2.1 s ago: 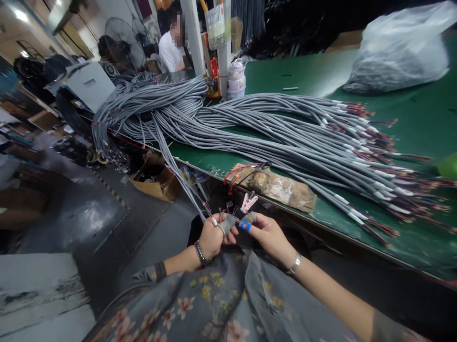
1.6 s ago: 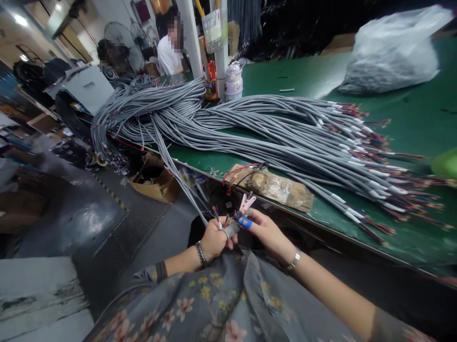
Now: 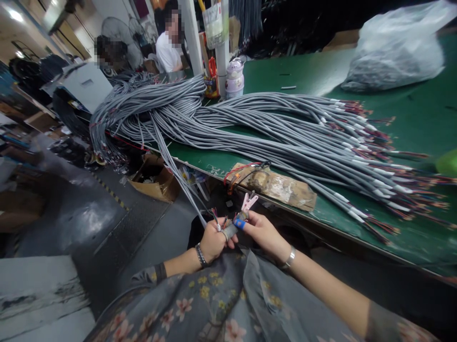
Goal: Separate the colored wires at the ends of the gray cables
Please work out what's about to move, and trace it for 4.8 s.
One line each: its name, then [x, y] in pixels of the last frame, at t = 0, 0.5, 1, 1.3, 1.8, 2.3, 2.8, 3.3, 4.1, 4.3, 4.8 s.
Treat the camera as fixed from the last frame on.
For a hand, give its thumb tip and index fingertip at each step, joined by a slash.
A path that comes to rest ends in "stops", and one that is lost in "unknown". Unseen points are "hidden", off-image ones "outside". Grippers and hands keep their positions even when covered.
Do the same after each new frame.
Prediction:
right hand: [232, 223]/[238, 224] [233, 219]/[236, 223] [237, 217]/[240, 221] [251, 208]/[251, 217] [252, 194]/[242, 204] [252, 191]/[242, 198] [255, 194]/[243, 201] [257, 193]/[241, 200] [255, 193]/[244, 199] [254, 196]/[245, 202] [249, 192]/[241, 198]

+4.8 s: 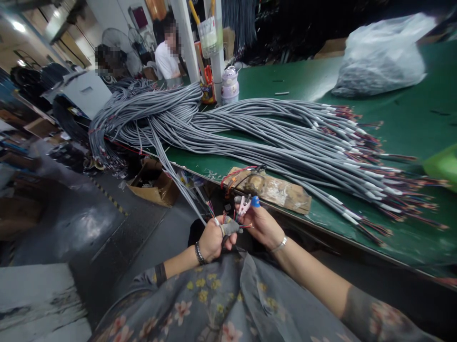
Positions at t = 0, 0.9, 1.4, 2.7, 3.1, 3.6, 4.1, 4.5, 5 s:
left hand: [240, 222]/[235, 230] [238, 223]/[233, 231] [238, 221]/[233, 229] [249, 238]/[238, 243] [238, 224]/[234, 235] [237, 222]/[233, 233] [231, 219]/[229, 230] [233, 221]/[230, 233] [230, 219]/[229, 229]
right hand: [246, 196]/[238, 201] [249, 199]/[241, 203] [250, 199]/[241, 204] [235, 228]/[237, 229] [237, 223]/[239, 227] [237, 221]/[240, 225] [236, 226]/[238, 228] [233, 223]/[235, 225] [232, 225]/[239, 228]

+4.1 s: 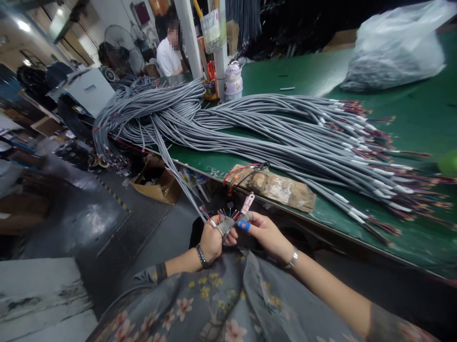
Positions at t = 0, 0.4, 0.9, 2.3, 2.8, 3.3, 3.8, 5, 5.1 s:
left hand: [234, 216]/[232, 227] [235, 218]/[233, 231] [233, 216]/[232, 227] [238, 221]/[234, 232] [235, 219]/[231, 230] [235, 221]/[232, 230] [244, 218]/[238, 226] stops
right hand: [239, 223]/[241, 226] [235, 220]/[238, 222] [235, 222]/[241, 225] [233, 219]/[236, 223] [239, 219]/[238, 223] [249, 206]/[244, 213] [255, 192]/[247, 207] [250, 198]/[242, 205] [251, 198]/[245, 207]

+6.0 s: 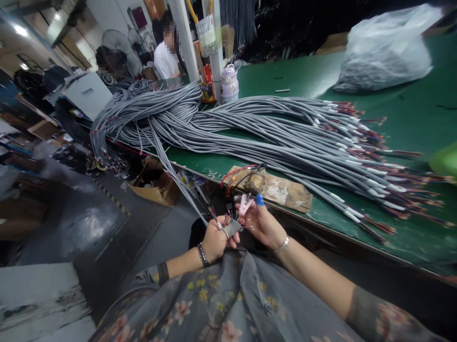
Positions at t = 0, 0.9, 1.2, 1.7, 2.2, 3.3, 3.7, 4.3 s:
left hand: [241, 221]/[236, 231] [243, 225]/[236, 234] [244, 227]/[235, 236] [238, 225]/[233, 235] [236, 218]/[232, 226] [240, 227]/[233, 235] [245, 231]/[235, 239] [246, 230]/[238, 238]
right hand: [254, 193]/[241, 202] [238, 220]/[239, 222] [234, 221]/[238, 226] [241, 212]/[248, 216] [247, 196]/[242, 207] [237, 224]/[238, 225] stops

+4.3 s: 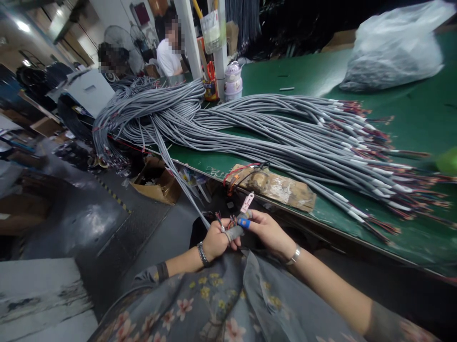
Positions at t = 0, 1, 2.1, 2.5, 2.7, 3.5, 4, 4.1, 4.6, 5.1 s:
left hand: [248, 228]/[239, 236] [249, 215]/[244, 225] [247, 227]/[239, 234] [242, 222]/[236, 231] [238, 219]/[235, 230] [241, 216]/[237, 224] [242, 216]/[237, 225] [241, 217]/[237, 225] [236, 216]/[234, 223] [237, 213]/[235, 221]
right hand: [238, 221]/[241, 224] [256, 192]/[241, 205] [241, 220]/[244, 224] [238, 220]/[242, 223] [237, 220]/[242, 224] [253, 197]/[247, 210] [251, 192]/[243, 200] [256, 192]/[243, 200] [251, 194]/[244, 200] [255, 197]/[252, 206]

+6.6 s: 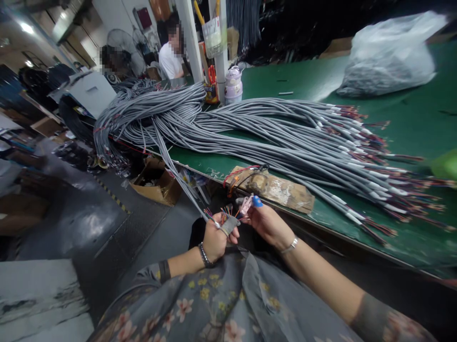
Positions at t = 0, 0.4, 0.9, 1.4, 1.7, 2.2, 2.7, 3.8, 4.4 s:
left hand: [236, 217]/[234, 224] [237, 214]/[233, 222] [238, 216]/[234, 225] [246, 229]/[238, 236] [245, 227]/[237, 235] [246, 231]/[241, 243] [238, 223]/[236, 234] [233, 218]/[233, 226] [245, 219]/[243, 229]
right hand: [253, 196]/[243, 205] [251, 197]/[245, 202] [255, 198]/[242, 205] [239, 222]/[241, 225] [239, 221]/[240, 224] [233, 222]/[237, 224] [235, 220]/[235, 221] [246, 210]/[245, 218] [254, 197]/[244, 202]

